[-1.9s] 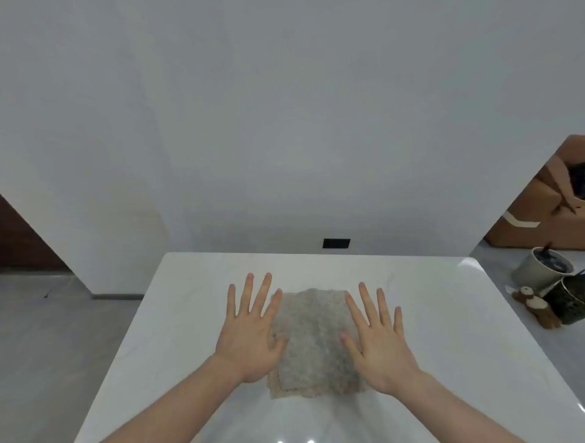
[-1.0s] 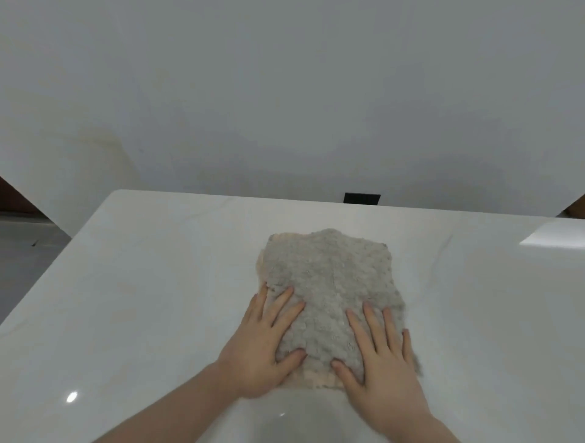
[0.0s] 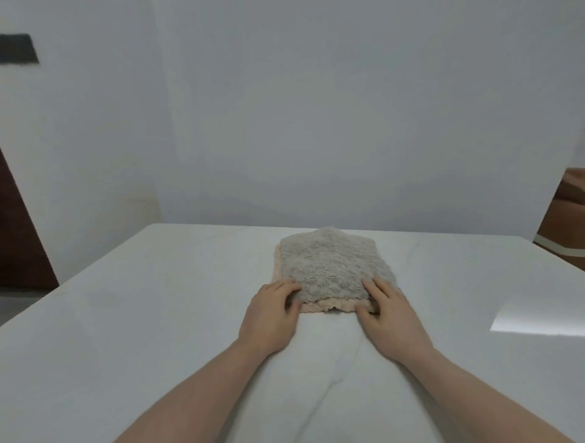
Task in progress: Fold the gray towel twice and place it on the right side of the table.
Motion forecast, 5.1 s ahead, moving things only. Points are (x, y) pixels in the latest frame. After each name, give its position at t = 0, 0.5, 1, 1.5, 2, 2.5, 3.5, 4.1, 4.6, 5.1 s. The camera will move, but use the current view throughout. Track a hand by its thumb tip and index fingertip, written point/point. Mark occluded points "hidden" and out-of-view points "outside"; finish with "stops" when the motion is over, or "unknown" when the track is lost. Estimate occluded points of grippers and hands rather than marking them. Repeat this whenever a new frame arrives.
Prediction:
gray textured towel: (333, 266) (329, 266) (338, 246) (330, 238) (326, 389) (318, 404) (305, 436) (305, 442) outside (324, 419)
left hand: (299, 298)/(301, 285) (281, 301)/(296, 289) (291, 238)/(304, 234) (260, 182)/(271, 177) (221, 228)/(226, 239) (227, 298)/(244, 300) (205, 373)/(217, 368) (200, 424)/(215, 427) outside/(224, 432) (324, 421)/(322, 368)
right hand: (358, 304)/(364, 278) (365, 306)/(366, 283) (388, 259)/(379, 262) (416, 205)/(403, 205) (399, 240)/(391, 237) (381, 295)/(376, 300) (400, 400)/(382, 408) outside outside (342, 414)/(348, 362)

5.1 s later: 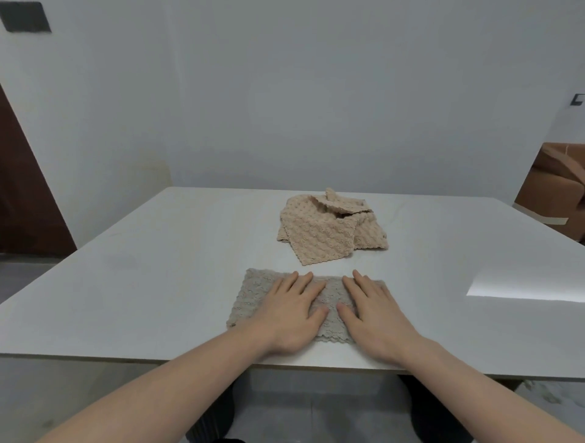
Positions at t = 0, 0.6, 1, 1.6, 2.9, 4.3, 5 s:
gray textured towel: (327, 301) (322, 306) (318, 306) (320, 306) (294, 300) (288, 296) (292, 298)
left hand: (327, 303)/(325, 275) (309, 301)/(298, 269) (285, 292)/(270, 264) (274, 284)/(266, 275) (258, 273)/(262, 269) (282, 292)/(280, 263) (275, 311)/(266, 274)
right hand: (339, 301)/(345, 273) (343, 299)/(354, 269) (355, 290)/(365, 268) (372, 287)/(375, 289) (288, 252)/(297, 237) (292, 302)/(300, 267) (308, 319)/(323, 277)

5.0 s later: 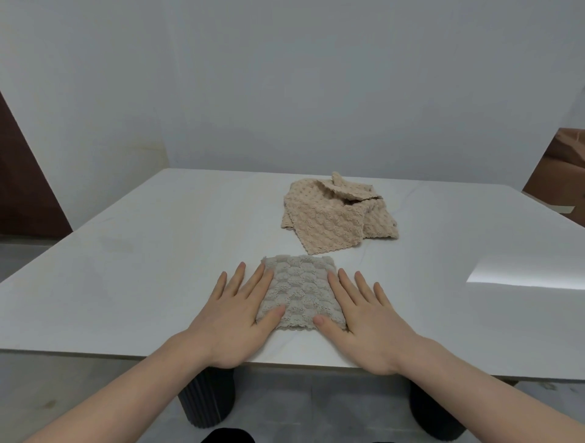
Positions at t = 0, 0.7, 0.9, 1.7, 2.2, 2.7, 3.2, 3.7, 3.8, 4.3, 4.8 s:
gray textured towel: (300, 291) (298, 290) (299, 289) (302, 283) (329, 241) (343, 224) (436, 220) (552, 217) (549, 213) (578, 198) outside
left hand: (281, 305)/(271, 264) (276, 285)/(265, 254) (276, 285)/(266, 252) (277, 279)/(260, 260) (310, 250)/(295, 243) (323, 223)/(315, 224) (422, 217)/(412, 220) (545, 226)/(535, 222) (540, 221)/(532, 219) (575, 208)/(564, 205) outside
right hand: (317, 314)/(332, 268) (324, 294)/(334, 260) (322, 295)/(335, 258) (323, 294)/(331, 292) (374, 255)/(382, 249) (386, 230)/(388, 227) (481, 223)/(481, 219) outside outside outside outside

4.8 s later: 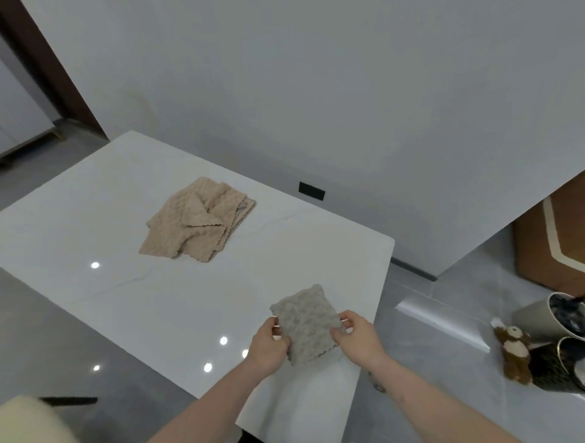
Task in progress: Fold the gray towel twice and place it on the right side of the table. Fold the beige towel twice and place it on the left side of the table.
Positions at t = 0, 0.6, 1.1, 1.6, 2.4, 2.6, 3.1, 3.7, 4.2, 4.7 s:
gray textured towel: (308, 323) (335, 293) (355, 256) (358, 251) (358, 255) stops
left hand: (287, 338)/(289, 327) (321, 306)/(318, 294) (351, 260)/(342, 254) (353, 264)/(345, 240) (330, 288)/(325, 262) (309, 315)/(307, 284) (284, 343)/(281, 308) (235, 356)/(228, 321) (181, 319)/(183, 289) (143, 305)/(147, 270)
right hand: (332, 329)/(333, 326) (356, 298)/(357, 295) (374, 257)/(374, 256) (369, 261)/(367, 239) (377, 255)/(384, 245) (371, 286)/(382, 259) (336, 342)/(340, 308) (305, 356)/(311, 319) (248, 330)/(266, 300) (210, 333)/(235, 304)

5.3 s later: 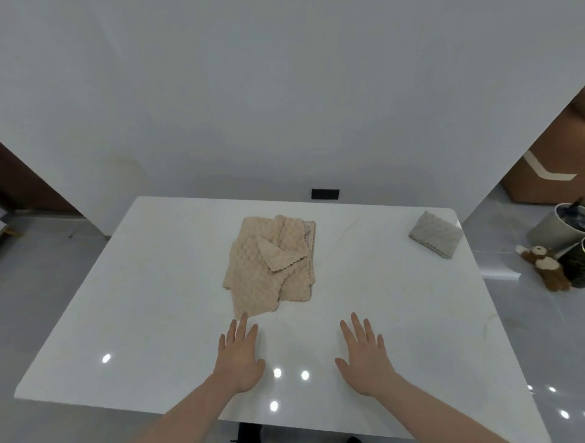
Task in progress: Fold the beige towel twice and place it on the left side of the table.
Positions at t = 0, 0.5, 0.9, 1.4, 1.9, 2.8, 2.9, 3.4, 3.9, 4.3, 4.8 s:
beige textured towel: (261, 272) (261, 272) (261, 269) (233, 290) (194, 361) (208, 358) (207, 374) (238, 380) (258, 363) (262, 356) (266, 330)
left hand: (262, 355)/(253, 321) (235, 343)/(241, 315) (237, 318)/(242, 300) (205, 294)/(199, 289) (193, 314)/(190, 319) (192, 341)/(190, 347) (198, 349)/(197, 356) (203, 329)/(205, 336) (228, 314)/(226, 320) (217, 321)/(214, 329) (199, 319)/(198, 323)
right hand: (337, 354)/(346, 318) (283, 348)/(302, 315) (281, 348)/(302, 316) (226, 342)/(254, 305) (183, 359)/(206, 326) (216, 382)/(234, 347) (210, 388)/(224, 354) (271, 375)/(263, 378) (283, 343)/(283, 336) (286, 341)/(286, 340) (294, 327)/(293, 326)

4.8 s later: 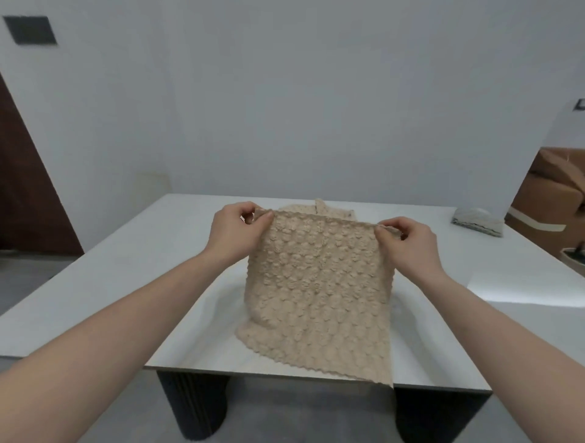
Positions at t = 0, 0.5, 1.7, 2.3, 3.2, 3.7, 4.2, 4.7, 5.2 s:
beige textured towel: (320, 292) (315, 288) (308, 308) (307, 309) (311, 309) (307, 310) (313, 309) (321, 306) (328, 304)
left hand: (270, 212)/(264, 224) (275, 221)/(273, 227) (254, 316)/(255, 318) (250, 322)/(248, 322) (299, 306)/(295, 280) (267, 308)/(260, 279) (269, 311)/(259, 274) (326, 328)/(324, 327) (281, 308)/(281, 285)
right hand: (379, 228)/(377, 229) (364, 228)/(363, 228) (369, 333)/(362, 330) (369, 344)/(362, 340) (329, 306)/(336, 280) (350, 305)/(359, 283) (359, 299)/(374, 284) (364, 297)/(373, 300) (372, 290)/(379, 282)

